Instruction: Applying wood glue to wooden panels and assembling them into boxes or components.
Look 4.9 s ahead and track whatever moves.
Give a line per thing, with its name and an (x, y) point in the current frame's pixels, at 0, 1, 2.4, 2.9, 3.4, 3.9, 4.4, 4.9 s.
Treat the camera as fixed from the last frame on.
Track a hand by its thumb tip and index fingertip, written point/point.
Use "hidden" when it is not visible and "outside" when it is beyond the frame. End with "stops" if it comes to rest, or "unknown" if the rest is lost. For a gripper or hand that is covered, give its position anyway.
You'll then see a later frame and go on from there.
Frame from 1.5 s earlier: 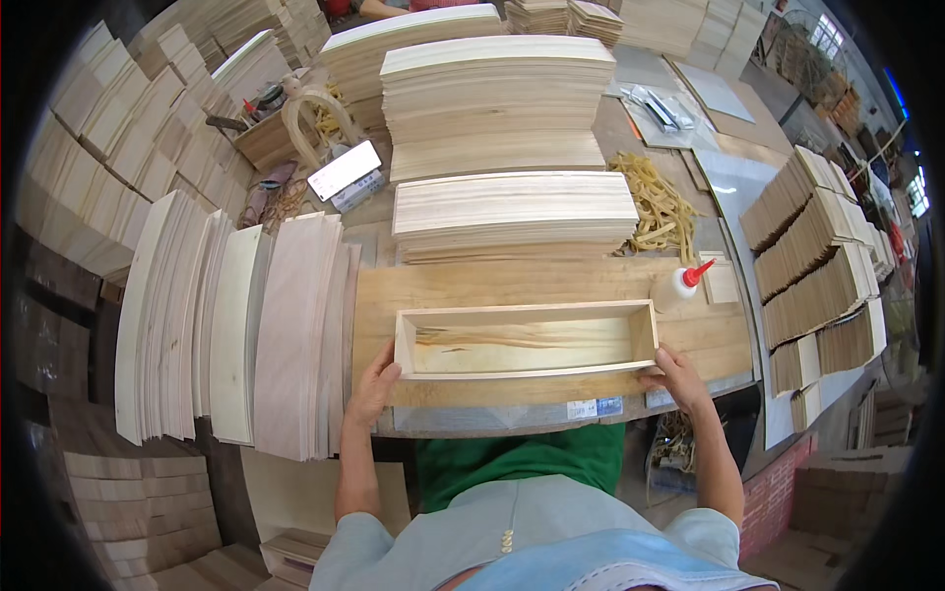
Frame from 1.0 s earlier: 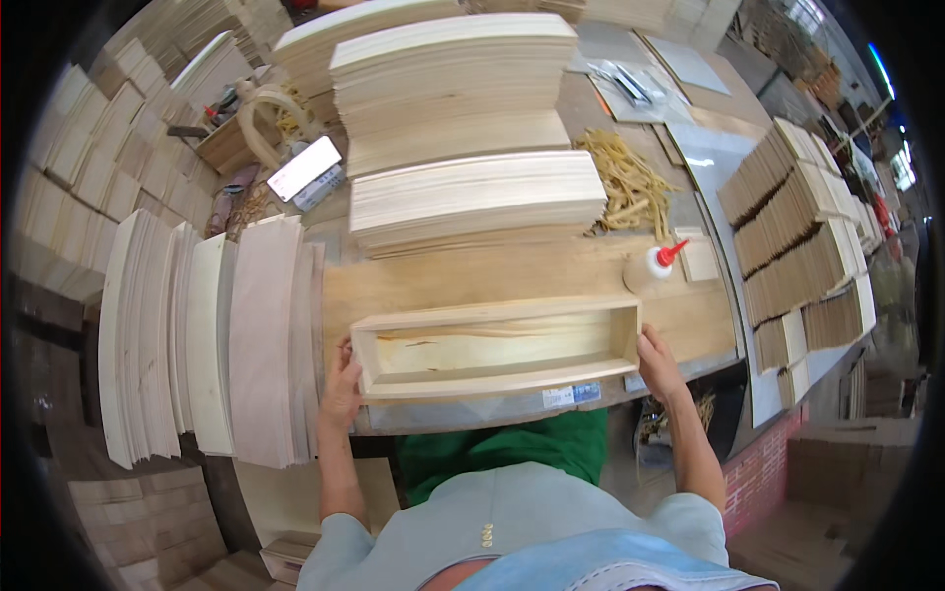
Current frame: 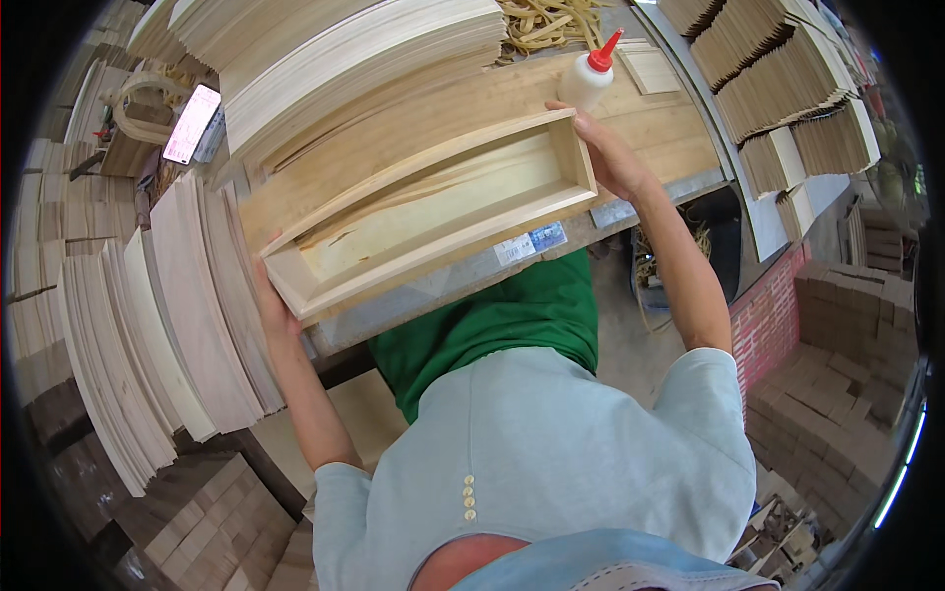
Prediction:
long open wooden box: (431, 211) (428, 189) (383, 210) (402, 198) (377, 214) (423, 179) (319, 497) (365, 543)
left hand: (256, 256)/(280, 233) (288, 240)/(260, 213) (338, 281)/(316, 193) (284, 275)/(272, 247) (298, 267)/(295, 244) (401, 354)/(391, 341) (434, 411)/(423, 402) (443, 438)/(431, 430)
right hand: (575, 113)/(548, 109) (574, 105)/(556, 102) (565, 177)/(511, 102) (583, 122)/(578, 94) (587, 115)/(581, 89) (499, 98)/(484, 98) (333, 433)/(326, 427) (373, 505)/(367, 501)

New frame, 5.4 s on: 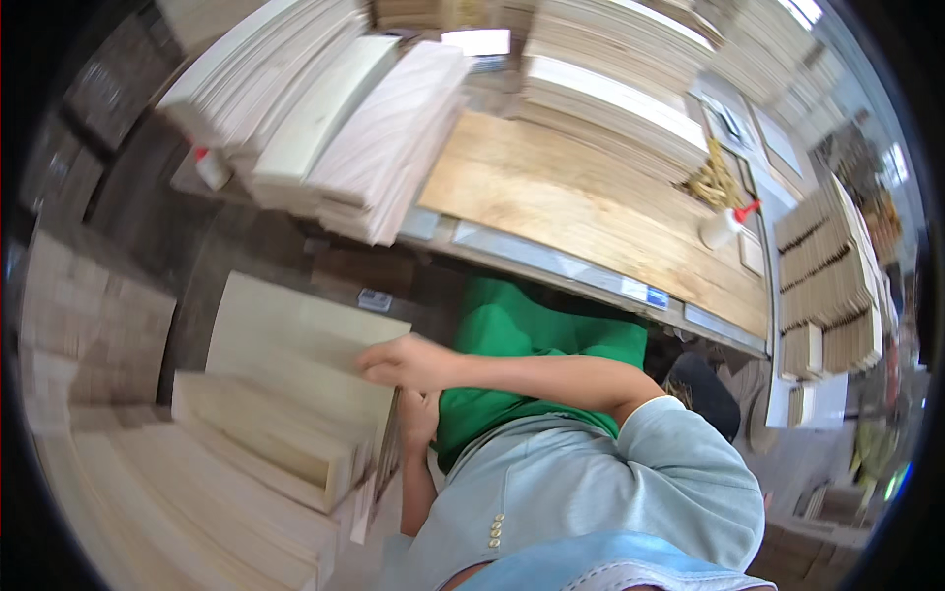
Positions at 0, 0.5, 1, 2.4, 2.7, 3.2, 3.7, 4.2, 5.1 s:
bunch of thin wooden panels: hidden hidden (617, 123) (614, 130) (616, 132) (614, 120) (594, 210) (587, 231) (586, 229)
left hand: (433, 385)/(427, 373) (595, 47)/(590, 50) (537, 87)/(520, 72) (545, 95)/(529, 77) (545, 97)/(531, 81) (548, 83)/(530, 68) (522, 181)/(511, 156) (499, 233)/(495, 189) (503, 245)/(509, 178)
right hand: (369, 375)/(363, 362) (656, 257)/(644, 258) (712, 162)/(717, 160) (705, 167)/(709, 163) (704, 166)/(708, 165) (703, 147)/(707, 151) (676, 246)/(686, 239) (667, 304)/(679, 274) (664, 302)/(688, 251)

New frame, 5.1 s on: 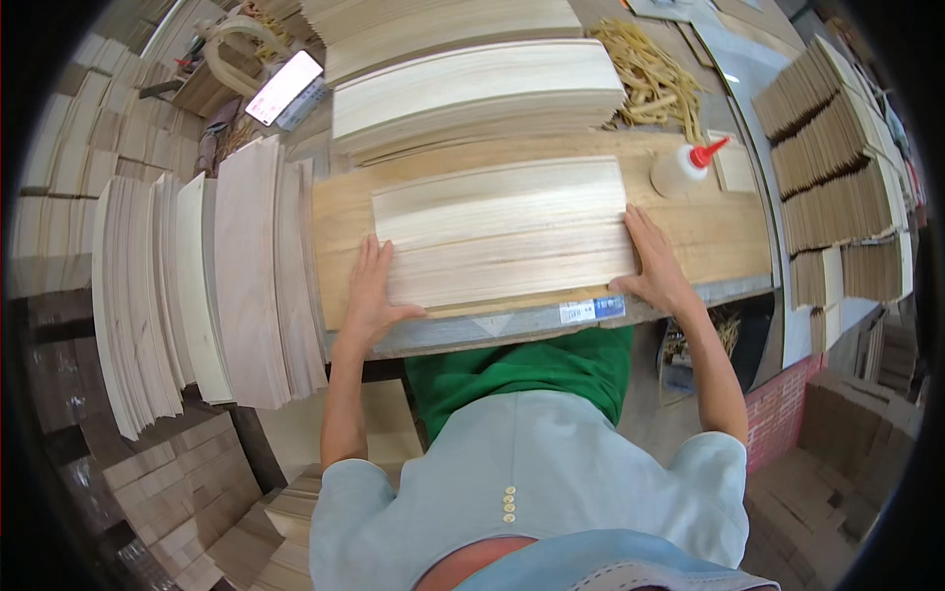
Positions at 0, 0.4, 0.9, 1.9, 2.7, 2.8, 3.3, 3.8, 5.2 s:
left hand: (420, 314)/(387, 244) (429, 321)/(391, 254) (431, 317)/(392, 251) (433, 317)/(393, 251) (477, 305)/(471, 222) (490, 302)/(492, 220) unknown

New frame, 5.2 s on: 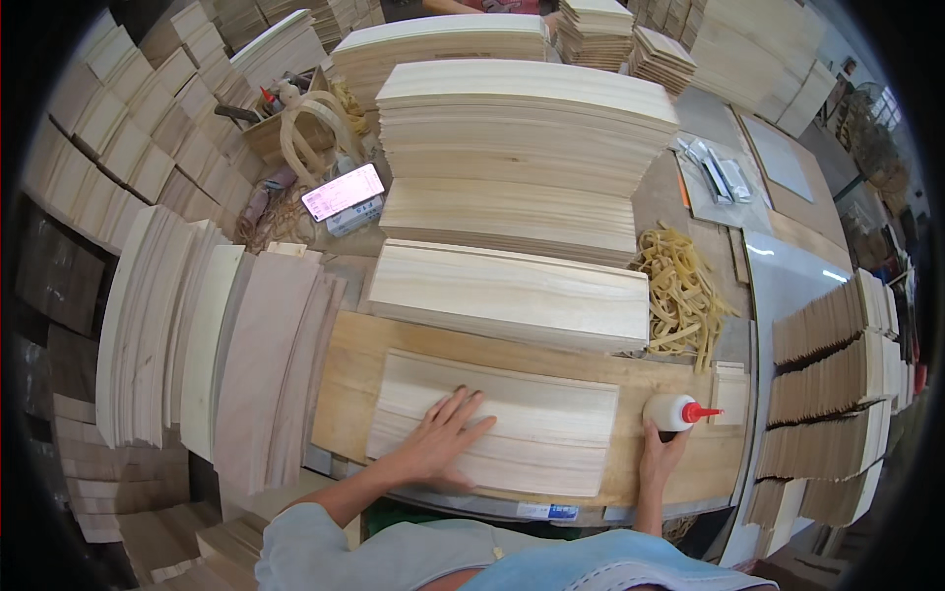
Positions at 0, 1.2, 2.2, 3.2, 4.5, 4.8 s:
white glue bottle with red nozzle: (672, 412) (534, 471) (521, 400) (434, 346) (637, 393) (672, 400)
left hand: (471, 481)/(490, 418) (542, 470)/(548, 424) (453, 472)/(463, 412) (453, 476)/(464, 415) (439, 474)/(456, 414) (439, 473)/(454, 413)
right hand: (649, 421)/(682, 403) (545, 487)/(591, 429) (550, 398)/(562, 360) (438, 351)/(469, 317) (632, 393)/(657, 363) (668, 398)/(691, 371)

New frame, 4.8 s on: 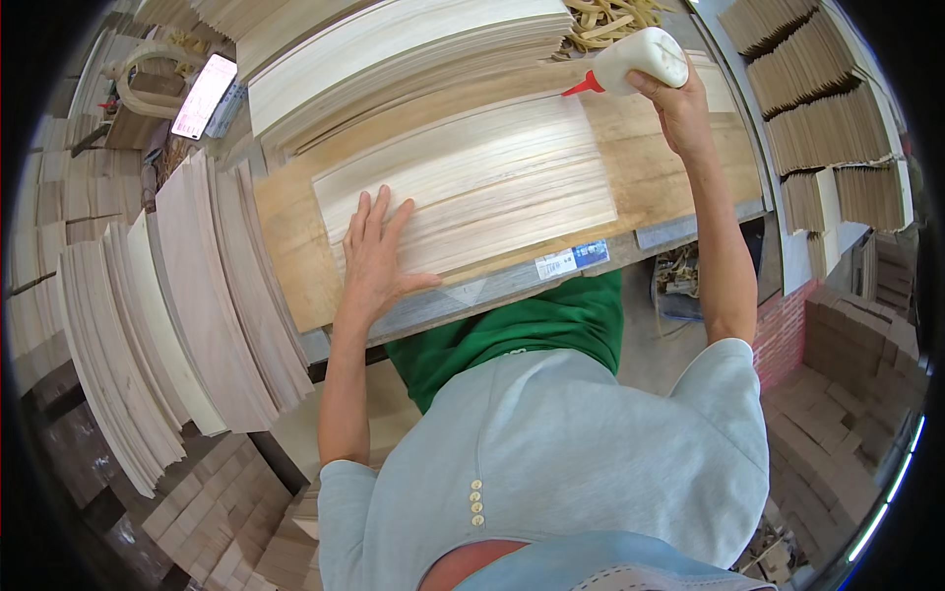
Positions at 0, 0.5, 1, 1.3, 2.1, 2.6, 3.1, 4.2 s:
white glue bottle with red nozzle: (633, 64) (643, 100) (377, 176) (352, 191) (553, 136) (649, 122) (698, 131) (663, 120)
left hand: (434, 284)/(408, 204) (384, 279)/(335, 204) (377, 283)/(325, 210) unknown
right hand: (630, 74)/(640, 42) (654, 104)/(650, 80) (375, 195)/(378, 144) (347, 213)/(347, 162) (548, 157)/(555, 107) (646, 138)/(653, 94) (707, 137)/(701, 114) (670, 122)/(675, 108)

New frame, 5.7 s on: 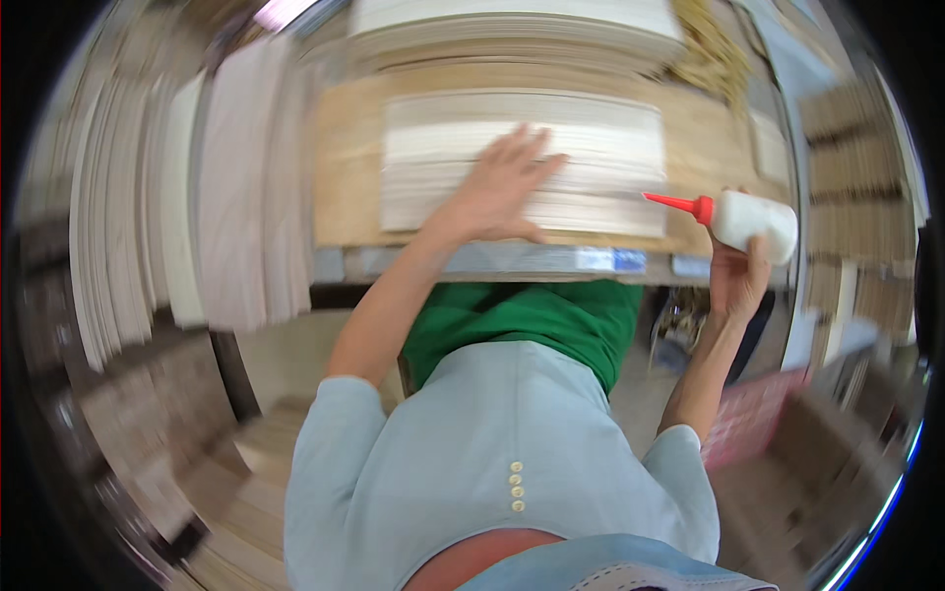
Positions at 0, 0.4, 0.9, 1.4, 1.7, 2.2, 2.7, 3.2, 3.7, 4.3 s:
white glue bottle with red nozzle: (747, 223) (365, 133) (334, 165) (335, 111) (340, 87) (345, 58) (683, 77) (737, 150) (725, 112) (691, 80)
left hand: (536, 237)/(560, 154) (548, 230)/(565, 154) (558, 229)/(575, 160) (559, 224)/(577, 157) (561, 226)/(577, 158) (554, 224)/(576, 157) (549, 245)/(568, 161) (458, 87)/(433, 9) (420, 12)/outside (449, 260)/(450, 211)
right hand: (754, 232)/(756, 195) (407, 132)/(399, 86) (371, 175)/(357, 135) (380, 109)/(366, 74) (381, 84)/(375, 49) (379, 72)/(381, 28) (716, 76)/(692, 56) (730, 172)/(738, 143) (710, 27)/outside (689, 100)/(703, 74)

